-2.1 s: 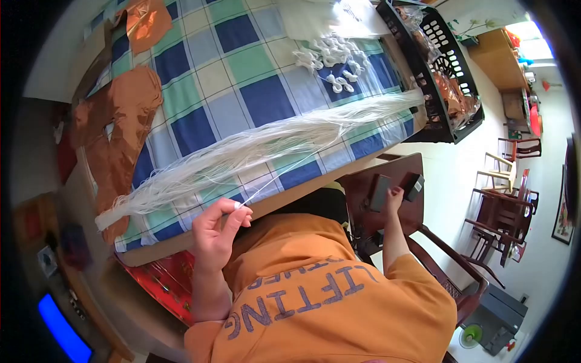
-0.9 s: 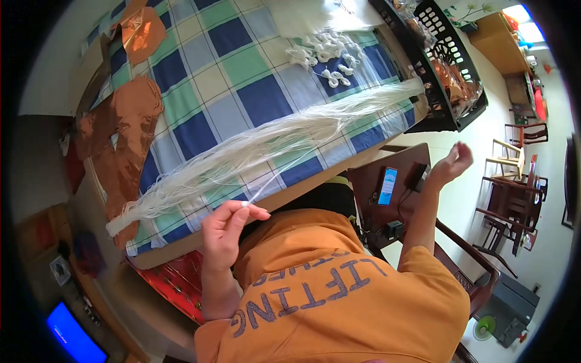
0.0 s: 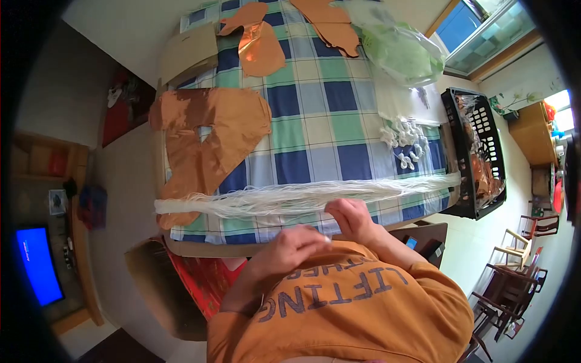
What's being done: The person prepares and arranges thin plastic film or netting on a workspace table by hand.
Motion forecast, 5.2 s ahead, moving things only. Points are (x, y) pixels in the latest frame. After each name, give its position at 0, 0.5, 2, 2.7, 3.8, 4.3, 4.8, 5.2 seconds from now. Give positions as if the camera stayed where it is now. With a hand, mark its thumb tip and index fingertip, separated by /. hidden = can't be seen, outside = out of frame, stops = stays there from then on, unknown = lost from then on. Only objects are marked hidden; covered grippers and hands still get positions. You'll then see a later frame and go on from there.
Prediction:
white string strand: (326, 238) (309, 198) (303, 206) (318, 219) (323, 212) (318, 205) (321, 210) (323, 202)
left hand: (316, 239)/(325, 235) (311, 218)/(318, 207) (303, 212)/(310, 210) (309, 211)/(314, 212) (314, 221)/(316, 218) (311, 211)/(310, 208) (318, 214)/(316, 209) (317, 209)/(315, 205)
right hand: (328, 213)/(328, 207) (323, 236)/(319, 231) (338, 209)/(334, 196) (326, 228)/(328, 223) (322, 226)/(319, 222) (320, 227)/(322, 224) (323, 223)/(327, 221) (321, 218)/(327, 215)

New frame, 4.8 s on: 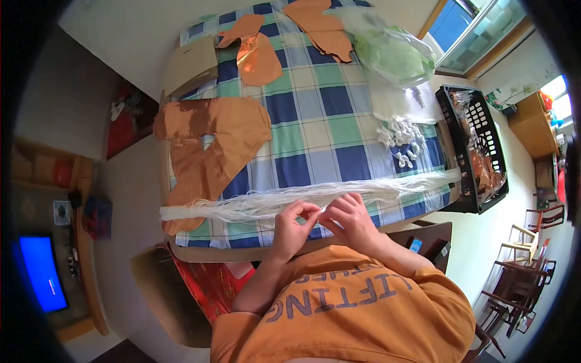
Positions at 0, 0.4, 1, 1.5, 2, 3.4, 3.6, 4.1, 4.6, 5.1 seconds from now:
white string strand: (321, 210) (323, 201) (329, 202) (330, 205) (333, 205) (320, 200) (320, 200) (323, 202) stops
small knotted white string bundle: (407, 161) (407, 161) (407, 161) (407, 161) (407, 161) (407, 161) (407, 161) (407, 161) (411, 150) (413, 145)
right hand: (324, 221)/(327, 219) (321, 217)/(327, 214) (325, 208)/(326, 207) (327, 211)/(327, 209) (329, 214)/(331, 210) (374, 187)/(371, 182) (396, 175)/(394, 169) (417, 153)/(420, 140) (405, 152)/(415, 138) (407, 148)/(417, 137)

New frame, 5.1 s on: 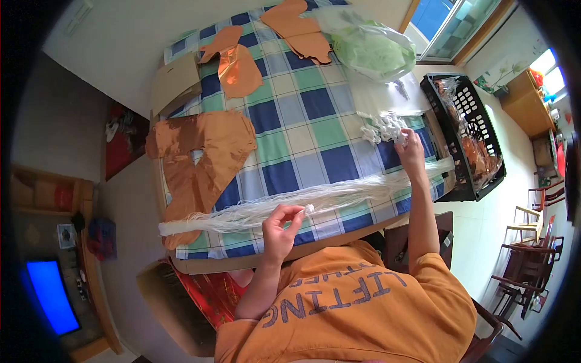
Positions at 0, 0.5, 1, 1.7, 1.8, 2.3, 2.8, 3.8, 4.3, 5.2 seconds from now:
white string strand: (309, 209) (321, 203) (380, 157) (384, 160) stops
white string strand: hidden hidden hidden hidden (312, 205) (305, 215) (301, 225) (308, 228) (304, 221) (306, 214)
left hand: (301, 214)/(302, 211) (315, 209)/(317, 206) (299, 205)/(300, 202) (319, 206)/(316, 208) (316, 207)/(313, 208) (336, 227)/(341, 214) (294, 256)/(294, 248) (307, 246)/(307, 223) (310, 243)/(309, 223) (316, 248)/(320, 225)
right hand: (395, 143)/(403, 130) (336, 208)/(329, 194) (384, 159)/(384, 156) (379, 174)/(379, 168) (367, 187)/(365, 182) (294, 221)/(288, 208) (311, 230)/(311, 231) (317, 224)/(316, 222) stops

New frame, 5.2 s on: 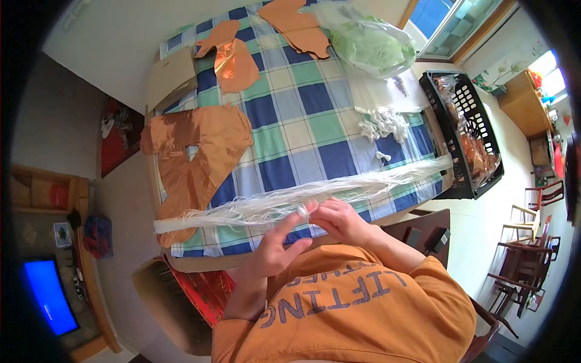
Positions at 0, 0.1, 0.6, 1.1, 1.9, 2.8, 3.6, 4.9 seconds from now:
white string strand: (303, 211) (308, 216) (307, 204) (309, 219) (313, 217) (303, 210) (312, 210) (392, 154)
left hand: (313, 246)/(317, 223) (304, 236)/(306, 217) (307, 219)/(314, 198) (310, 223)/(312, 220) (310, 221)/(309, 218) (301, 213)/(300, 214) (305, 214)/(305, 211) (291, 191)/(293, 189)
right hand: (317, 221)/(316, 219) (316, 221)/(315, 218) (317, 217)/(312, 211) (316, 227)/(310, 218) (322, 219)/(324, 214) (311, 225)/(312, 221) (312, 214)/(314, 209) (401, 154)/(401, 145)

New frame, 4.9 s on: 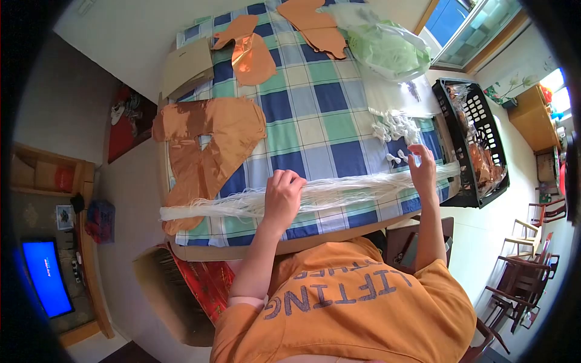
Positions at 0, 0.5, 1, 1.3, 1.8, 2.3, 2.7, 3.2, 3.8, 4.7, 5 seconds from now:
white string strand: (303, 184) (331, 194) (308, 206) (315, 218) (308, 208) (301, 204) (309, 224) (320, 235) (304, 206) (317, 219) (317, 214)
left hand: (302, 186)/(304, 184) (332, 201)/(333, 196) (287, 210)/(297, 195) (310, 233)/(316, 218) (315, 229)/(313, 219) (313, 233)/(318, 220) (306, 250)/(315, 226) (311, 259)/(327, 234) (311, 224)/(318, 207) (319, 223)/(316, 222) (307, 213)/(309, 208)
right hand: (411, 157)/(412, 148) (327, 219)/(322, 191) (330, 202)/(327, 209) (324, 214)/(322, 212) (323, 224)/(321, 220) (322, 225)/(321, 222) (321, 225)/(320, 224) (327, 214)/(324, 211) (323, 223)/(322, 221) (323, 227)/(319, 216) (326, 223)/(325, 219)

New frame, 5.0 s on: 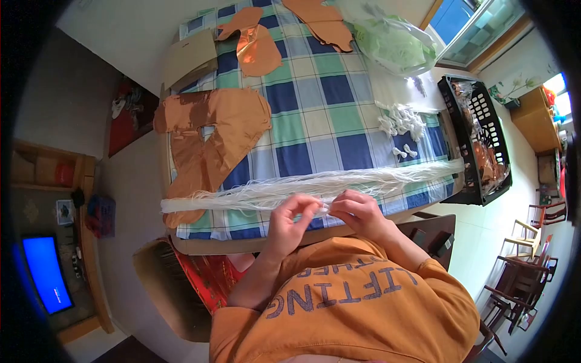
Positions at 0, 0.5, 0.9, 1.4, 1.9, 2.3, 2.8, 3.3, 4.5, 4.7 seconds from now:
white string strand: (324, 207) (325, 199) (329, 202) (322, 200) (321, 193) (328, 189) (377, 150) (382, 154) stops
white string strand: hidden hidden hidden hidden hidden hidden hidden (348, 178) (330, 203) (321, 195)
left hand: (314, 205)/(316, 201) (315, 207)/(316, 203) (324, 209)/(325, 204) (317, 203)/(316, 202) (319, 199)/(316, 200) (325, 200)/(321, 199) (331, 195)/(332, 191) (348, 181)/(347, 180) (320, 235)/(314, 227) (313, 216)/(305, 215)
right hand: (333, 215)/(332, 211) (339, 210)/(339, 206) (329, 212)/(329, 209) (326, 215)/(328, 211) (327, 211)/(330, 207) (328, 199)/(330, 196) (377, 155)/(379, 150) (389, 159)/(389, 150) (340, 204)/(338, 200) (345, 198)/(343, 195)

